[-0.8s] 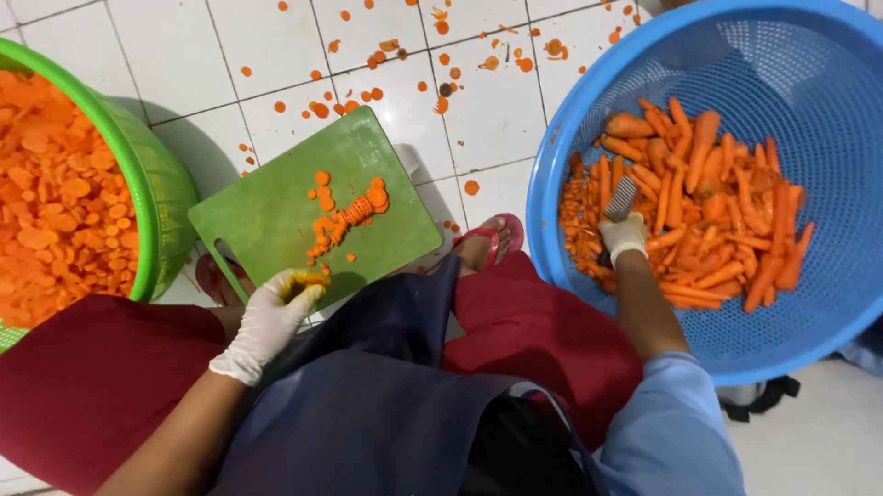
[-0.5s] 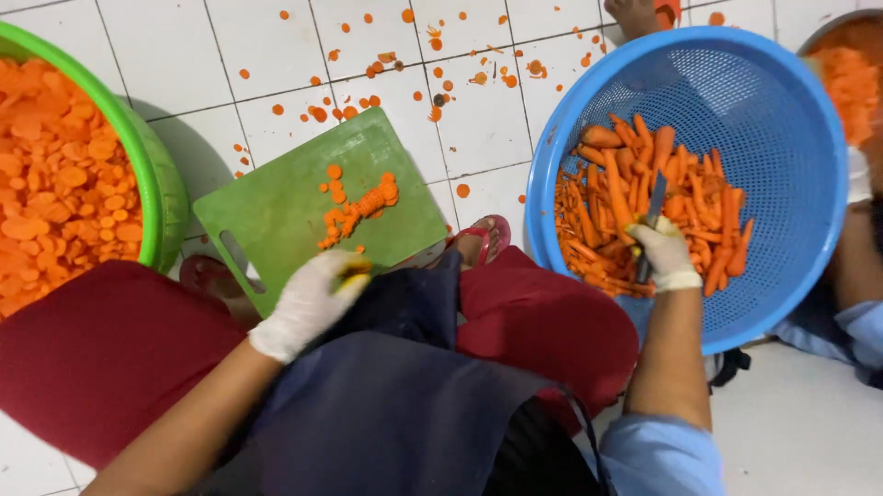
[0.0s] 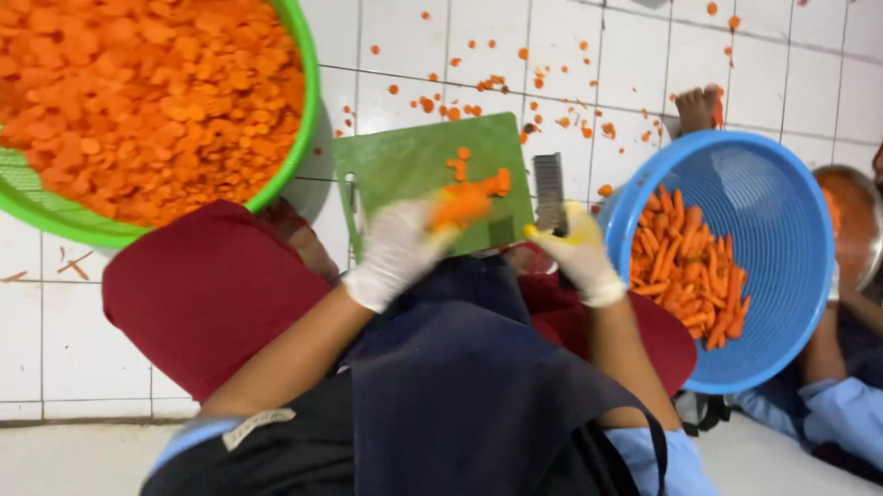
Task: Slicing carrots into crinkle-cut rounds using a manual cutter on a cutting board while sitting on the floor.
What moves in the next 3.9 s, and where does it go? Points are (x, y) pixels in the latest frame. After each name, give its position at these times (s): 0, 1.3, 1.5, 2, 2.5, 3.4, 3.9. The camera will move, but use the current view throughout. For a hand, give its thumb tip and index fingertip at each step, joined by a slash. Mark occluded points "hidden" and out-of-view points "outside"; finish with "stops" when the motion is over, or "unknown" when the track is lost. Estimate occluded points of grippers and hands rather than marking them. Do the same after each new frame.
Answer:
metal crinkle cutter: (549, 190) (458, 187) (454, 186) (447, 180) (449, 191) (442, 188) (447, 197)
large peeled carrot: (457, 209) (426, 205) (424, 200) (426, 198) (424, 205) (428, 205) (429, 213)
left hand: (462, 232)/(450, 210) (410, 221)/(416, 203) (413, 218)/(412, 199) (413, 211)/(414, 198) (412, 218)/(416, 200) (416, 218)/(418, 201) (417, 226)/(418, 206)
right hand: (520, 230)/(539, 220) (463, 208)/(476, 209) (459, 208)/(472, 206) (450, 203)/(464, 203) (454, 209)/(465, 212) (445, 211)/(455, 213) (451, 220)/(464, 222)

